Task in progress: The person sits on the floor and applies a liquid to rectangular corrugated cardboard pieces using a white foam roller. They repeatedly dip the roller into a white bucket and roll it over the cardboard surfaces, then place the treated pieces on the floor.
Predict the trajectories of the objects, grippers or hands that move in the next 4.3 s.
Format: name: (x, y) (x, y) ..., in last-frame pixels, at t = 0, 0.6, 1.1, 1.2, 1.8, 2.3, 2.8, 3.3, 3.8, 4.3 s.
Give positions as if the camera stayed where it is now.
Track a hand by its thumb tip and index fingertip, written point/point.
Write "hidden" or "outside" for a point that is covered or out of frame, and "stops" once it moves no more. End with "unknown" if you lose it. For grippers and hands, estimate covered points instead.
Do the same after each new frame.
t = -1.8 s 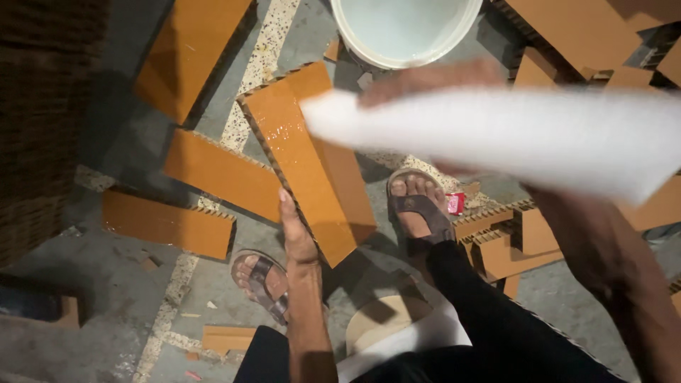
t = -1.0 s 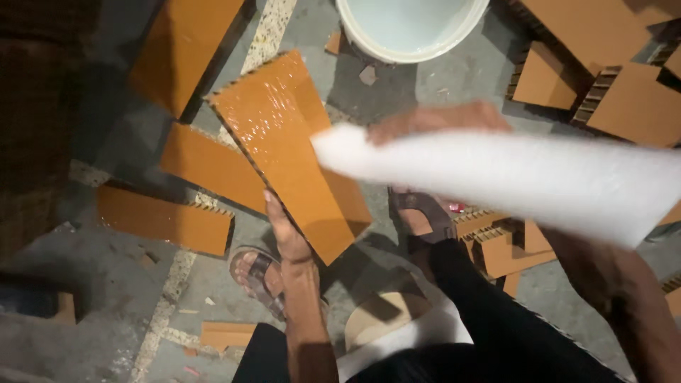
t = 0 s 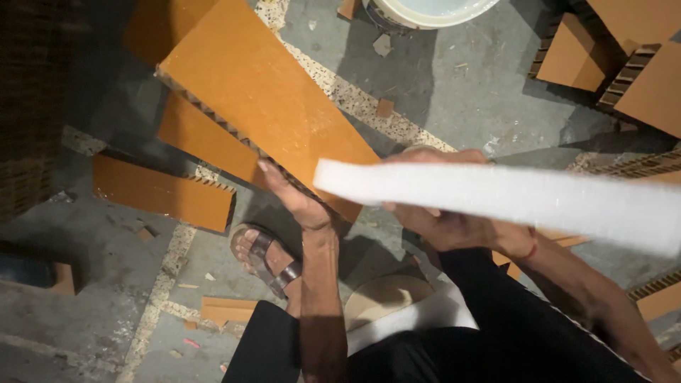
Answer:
white foam applicator: (505, 198) (494, 172) (518, 188) (513, 160) (523, 135) (525, 229) (511, 243) (673, 135) outside outside
orange honeycomb cardboard piece: (266, 106) (291, 108) (266, 109) (275, 109) (263, 101) (224, 118) (235, 108) (337, 60) stops
orange honeycomb cardboard piece: (653, 90) (653, 90) (653, 90) (653, 90) (653, 90) (653, 90) (653, 90) (653, 90) (653, 90) outside
left hand: (264, 168)/(276, 132) (276, 158)/(305, 128) (257, 162)/(282, 124) (258, 162)/(280, 124) (247, 163)/(269, 126) (223, 176)/(266, 112) (234, 171)/(259, 117) (326, 155)/(291, 126) (582, 215)/(545, 183) (628, 121)/(598, 91)
right hand: (401, 182)/(393, 165) (381, 154)/(371, 126) (416, 193)/(398, 168) (401, 150)/(387, 116) (407, 161)/(392, 118) (440, 244)/(415, 204) (416, 208)/(403, 176) (609, 128)/(619, 126) outside outside

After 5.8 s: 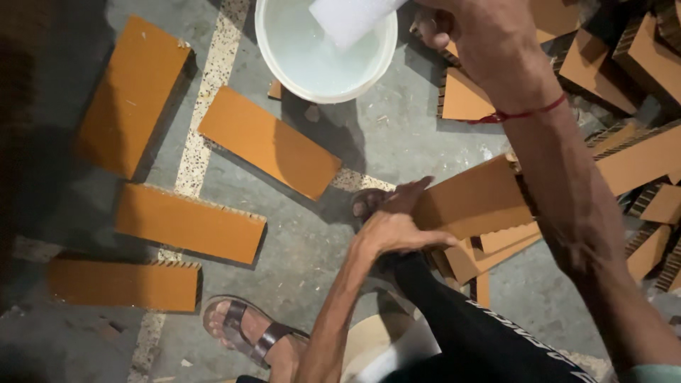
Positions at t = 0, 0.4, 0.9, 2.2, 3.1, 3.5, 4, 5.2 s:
white foam applicator: (353, 15) (357, 17) (419, 52) (477, 135) (474, 232) (436, 202) (430, 118) (457, 173)
orange honeycomb cardboard piece: (473, 200) (477, 205) (296, 163) (330, 207) (290, 193) (286, 182) (288, 202) (267, 190)
left hand: (448, 243)/(423, 179) (463, 244)/(430, 170) (281, 210)/(310, 159) (300, 221)/(338, 202) (259, 219)/(298, 191) (255, 207)/(298, 188) (251, 211)/(285, 185) (236, 215)/(267, 187)
right hand: outside/(427, 19) outside/(419, 3) (432, 48)/(420, 51) (369, 146)/(379, 111) (372, 256)/(353, 243) (343, 197)/(323, 178) (325, 144)/(300, 116) (355, 194)/(331, 170)

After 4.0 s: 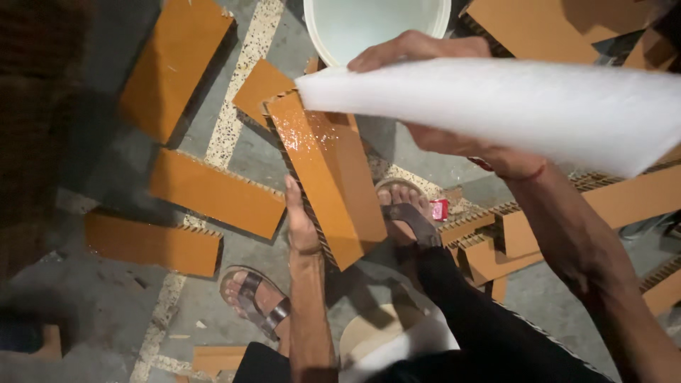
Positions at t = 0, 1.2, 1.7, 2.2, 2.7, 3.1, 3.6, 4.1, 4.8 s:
white foam applicator: (500, 104) (514, 168) (470, 260) (473, 245) (487, 133) (487, 230) (422, 18) (452, 86) (505, 208)
orange honeycomb cardboard piece: (327, 176) (306, 162) (288, 147) (295, 131) (298, 150) (281, 144) (264, 155) (284, 151) (267, 141)
left hand: (285, 180)/(321, 160) (270, 182)/(302, 160) (252, 172)/(280, 140) (258, 160)/(286, 129) (259, 173)/(290, 144) (246, 180)/(267, 146) (227, 187)/(264, 132) (241, 182)/(290, 131) (230, 175)/(267, 126)
right hand: (383, 119)/(362, 86) (400, 175)/(380, 147) (396, 218)/(383, 202) (379, 217)/(366, 200) (380, 134)/(361, 105) (418, 230)/(391, 213) (404, 33)/(407, 18) unknown

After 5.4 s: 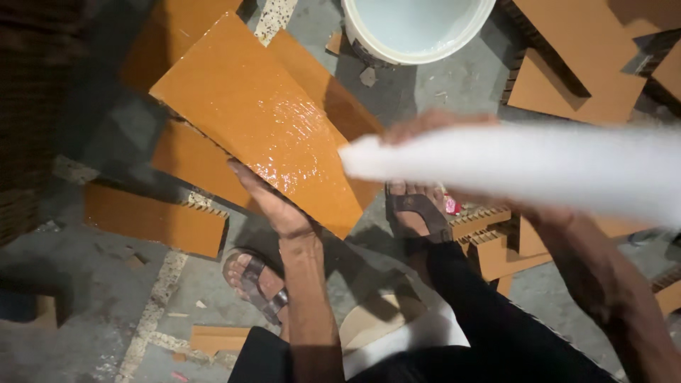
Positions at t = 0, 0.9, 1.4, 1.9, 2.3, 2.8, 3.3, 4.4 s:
white foam applicator: (521, 168) (511, 185) (487, 136) (513, 223) (496, 143) (521, 213) (599, 115) (475, 115)
orange honeycomb cardboard piece: (261, 128) (247, 141) (302, 135) (310, 142) (332, 151) (280, 135) (234, 157) (259, 157)
left hand: (236, 171)/(259, 131) (267, 196)/(222, 171) (279, 177)/(294, 140) (281, 174)/(299, 143) (293, 161)/(328, 135) (242, 168)/(266, 131) (204, 190)/(239, 141) (229, 186)/(252, 144)
right hand: (413, 193)/(394, 164) (418, 218)/(414, 188) (366, 144)/(368, 115) (413, 218)/(399, 198) (391, 156)/(374, 128) (440, 216)/(428, 200) (602, 142)/(614, 84) (474, 125)/(482, 117)

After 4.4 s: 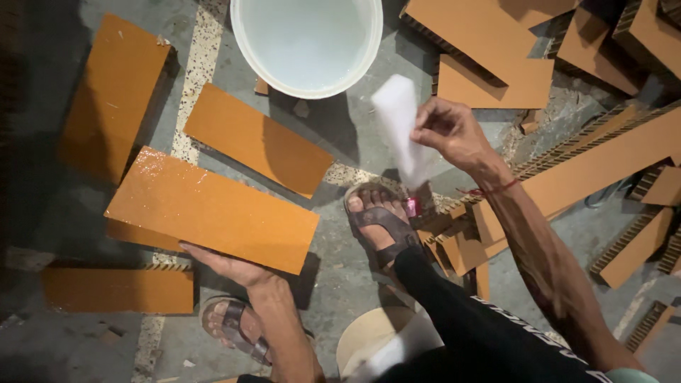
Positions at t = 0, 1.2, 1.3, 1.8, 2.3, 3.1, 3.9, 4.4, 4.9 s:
white foam applicator: (402, 130) (375, 121) stops
orange honeycomb cardboard piece: (211, 211) (255, 197) (261, 207) (269, 210) (280, 210) (294, 206) (301, 206) stops
orange honeycomb cardboard piece: (468, 34) (474, 105) (342, 174) (280, 205) (286, 208) (296, 204) (305, 204) stops
left hand: (184, 246)/(201, 199) (231, 239)/(257, 195) (239, 236)/(269, 195) (271, 220)/(290, 199) (275, 214)/(289, 195) (293, 208)/(302, 192) (300, 206)/(307, 189) (302, 209)/(304, 189) (303, 210)/(302, 186)
right hand: (410, 137)/(414, 128) (469, 176)/(488, 108) (405, 250)/(398, 171) (334, 247)/(321, 188) (334, 245)/(321, 194) (345, 241)/(330, 191) (352, 241)/(337, 193) stops

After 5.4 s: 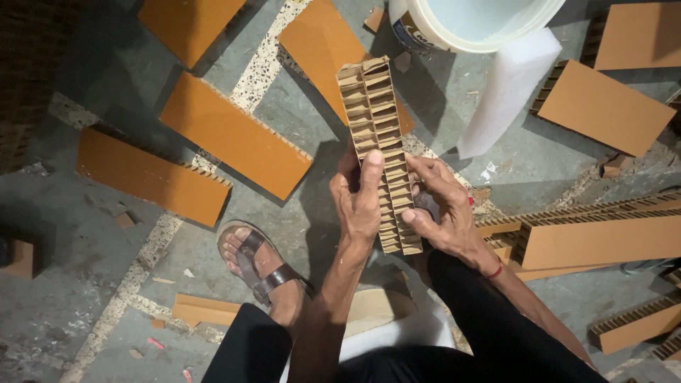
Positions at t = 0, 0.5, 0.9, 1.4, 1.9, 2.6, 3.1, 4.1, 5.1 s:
orange honeycomb cardboard piece: (368, 157) (369, 157) (370, 160) (361, 158) (362, 157) (361, 155) (361, 138) (364, 146) (319, 146)
orange honeycomb cardboard piece: (392, 154) (393, 153) (394, 157) (384, 155) (386, 153) (387, 152) (396, 131) (395, 136) (353, 113)
left hand: (375, 156)/(377, 135) (376, 156)/(376, 131) (375, 156)/(378, 138) (362, 151)/(373, 144) (360, 149)/(374, 144) (363, 149)/(374, 143) (410, 162)/(376, 142) (407, 159)/(378, 149) (334, 114)/(317, 105)
right hand: (405, 214)/(408, 158) (405, 214)/(408, 158) (403, 215)/(407, 157) (395, 208)/(399, 154) (396, 209)/(403, 154) (398, 210)/(404, 153) (401, 212)/(417, 153) (400, 214)/(416, 157) (449, 192)/(434, 154)

